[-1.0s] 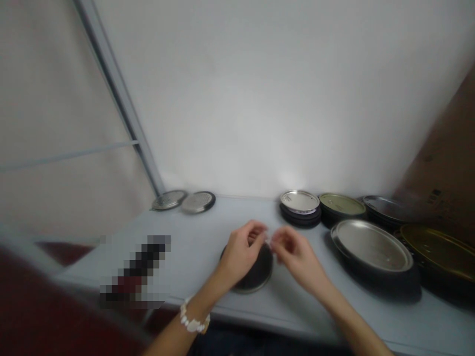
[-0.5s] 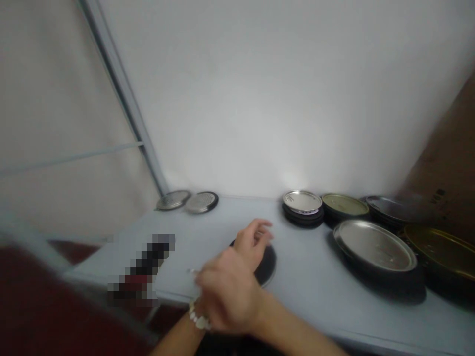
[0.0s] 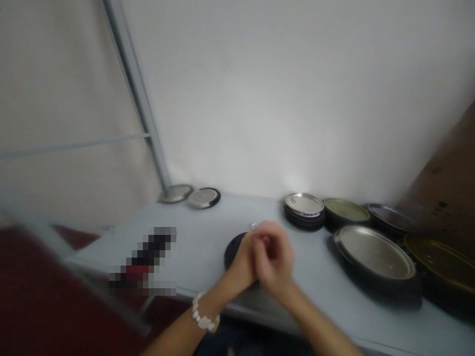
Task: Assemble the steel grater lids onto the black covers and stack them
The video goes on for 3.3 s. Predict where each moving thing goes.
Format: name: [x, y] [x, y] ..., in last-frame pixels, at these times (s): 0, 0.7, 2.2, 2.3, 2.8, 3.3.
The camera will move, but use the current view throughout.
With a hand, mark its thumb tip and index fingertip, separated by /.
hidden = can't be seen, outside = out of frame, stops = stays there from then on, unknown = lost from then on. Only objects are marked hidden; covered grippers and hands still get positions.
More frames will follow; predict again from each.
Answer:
small wire clip: [254, 226] [287, 228] [249, 277] [249, 277] [250, 275] [254, 276]
right hand: [261, 235]/[260, 236] [289, 233]/[290, 232] [258, 279]/[252, 287] [259, 280]/[253, 288] [258, 277]/[253, 286] [262, 277]/[254, 284]

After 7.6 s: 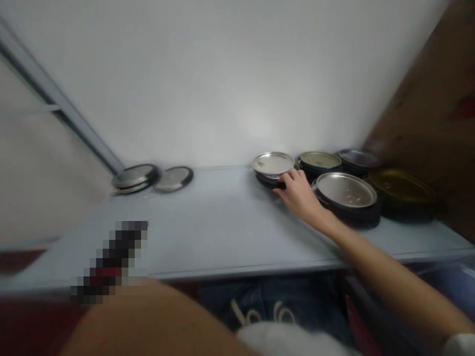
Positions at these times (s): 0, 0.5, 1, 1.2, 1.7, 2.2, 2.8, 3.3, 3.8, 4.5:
black round cover: [276, 177] [264, 211] [257, 221] [255, 222] [260, 205] [245, 192] stops
plain round steel lid: [273, 164] [254, 197] [246, 208] [240, 209] [227, 225] [266, 234] [276, 222] [270, 205] [272, 207] [276, 220]
purple printed paper disc: hidden [270, 206] [264, 215] [261, 212] [256, 201] [244, 190] stops
right hand: [280, 189]/[280, 185] [270, 231]/[268, 225] [266, 241]/[263, 235] [270, 242]/[264, 233] [287, 207]/[270, 202] [271, 194]/[266, 194] [278, 193]/[278, 196] [288, 191]/[283, 190] [293, 210]/[284, 207] [282, 195]/[282, 197]

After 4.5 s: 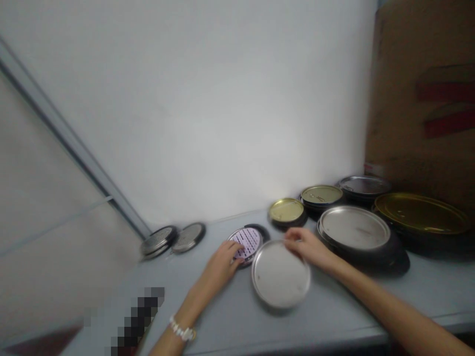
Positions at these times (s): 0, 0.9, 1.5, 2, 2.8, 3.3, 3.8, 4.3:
plain round steel lid: [281, 274] [277, 274] [278, 268] [280, 266] [280, 261] [279, 266] stops
purple printed paper disc: [244, 244] [277, 276] [276, 265] [276, 265] [276, 260] [275, 265] stops
perforated steel grater lid: [242, 249] [242, 249] [242, 249] [242, 249] [242, 249] [242, 249] [242, 248] [228, 239]
left hand: [241, 259]/[247, 251] [269, 301]/[283, 287] [278, 289]/[286, 274] [276, 291]/[286, 277] [253, 278]/[275, 264] [233, 253]/[236, 241] [224, 256]/[223, 242] [213, 243]/[214, 228]
right hand: [284, 243]/[285, 244] [276, 243]/[279, 251] [279, 235]/[281, 240] [280, 233]/[282, 239] [282, 231]/[281, 235] [280, 233]/[280, 239] [278, 236]/[280, 241] [277, 240]/[281, 246]

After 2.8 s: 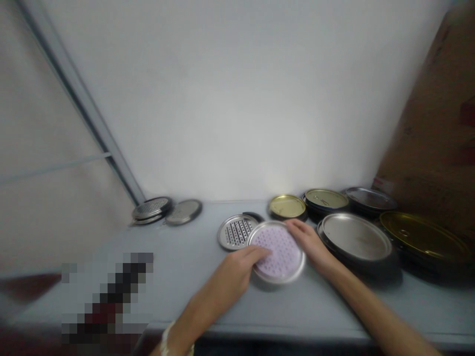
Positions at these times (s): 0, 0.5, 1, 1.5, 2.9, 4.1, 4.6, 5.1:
plain round steel lid: [276, 252] [274, 257] [274, 259] [272, 258] [272, 251] [238, 236] [240, 236] [248, 235]
purple printed paper disc: [277, 251] [274, 256] [272, 259] [268, 257] hidden hidden hidden hidden
perforated steel grater lid: [238, 232] [238, 232] [238, 232] [229, 221] [268, 242] [237, 230] [241, 231] [248, 229]
left hand: [249, 264]/[273, 254] [230, 236]/[234, 225] [219, 237]/[218, 224] [212, 222]/[215, 207] [267, 274]/[256, 222] [227, 224]/[227, 218] [231, 225]/[230, 223] [247, 236]/[242, 219]
right hand: [285, 224]/[281, 228] [282, 226]/[280, 232] [280, 228]/[279, 234] [278, 232]/[279, 238] [285, 224]/[281, 228] [272, 223]/[271, 218] [261, 244]/[261, 237] [260, 256]/[259, 225]

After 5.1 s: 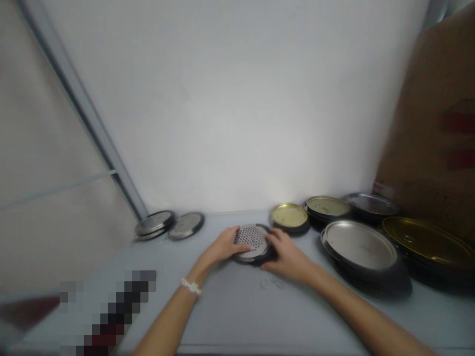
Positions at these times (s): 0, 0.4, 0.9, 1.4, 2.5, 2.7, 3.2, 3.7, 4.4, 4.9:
black round cover: [257, 244] [256, 245] [254, 246] [255, 243] [243, 267] [246, 267] [262, 253] stops
small wire clip: [277, 284] [277, 284] [277, 284] [277, 284] hidden hidden hidden [288, 284] [266, 260] [268, 270]
left hand: [250, 248]/[244, 230] [257, 248]/[247, 234] [246, 239]/[242, 230] [248, 247]/[248, 238] [226, 273]/[225, 289] [226, 287]/[232, 292] [256, 289]/[258, 288] [266, 301]/[275, 290] [270, 263]/[274, 265] [268, 271]/[273, 277]
right hand: [264, 268]/[262, 236] [263, 269]/[261, 238] [261, 269]/[262, 228] [263, 256]/[268, 226] [268, 251]/[265, 244] [278, 279]/[273, 275] [302, 298]/[298, 299] [300, 301]/[295, 299] [266, 261]/[272, 263] [268, 273]/[273, 283]

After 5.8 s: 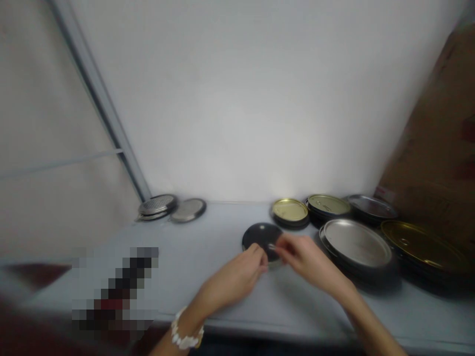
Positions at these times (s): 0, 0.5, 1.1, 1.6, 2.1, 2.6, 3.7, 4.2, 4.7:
small wire clip: [272, 247] [269, 246] [267, 247] [271, 248] [272, 243] [275, 240] [272, 254] [276, 255] [278, 258]
small wire clip: [263, 258] [263, 248] hidden hidden hidden hidden hidden hidden hidden
left hand: [264, 268]/[268, 273] [266, 246]/[267, 250] [267, 247]/[269, 255] [273, 256]/[276, 262] [269, 259]/[273, 262] [270, 254]/[276, 255] [266, 256]/[265, 263] [270, 257]/[268, 266] [272, 259]/[270, 268]
right hand: [277, 249]/[278, 256] [269, 248]/[274, 250] [267, 247]/[266, 245] [272, 252]/[271, 263] [273, 252]/[272, 262] [269, 246]/[275, 260] [284, 261]/[281, 271] [284, 260]/[286, 277] [281, 260]/[289, 277]

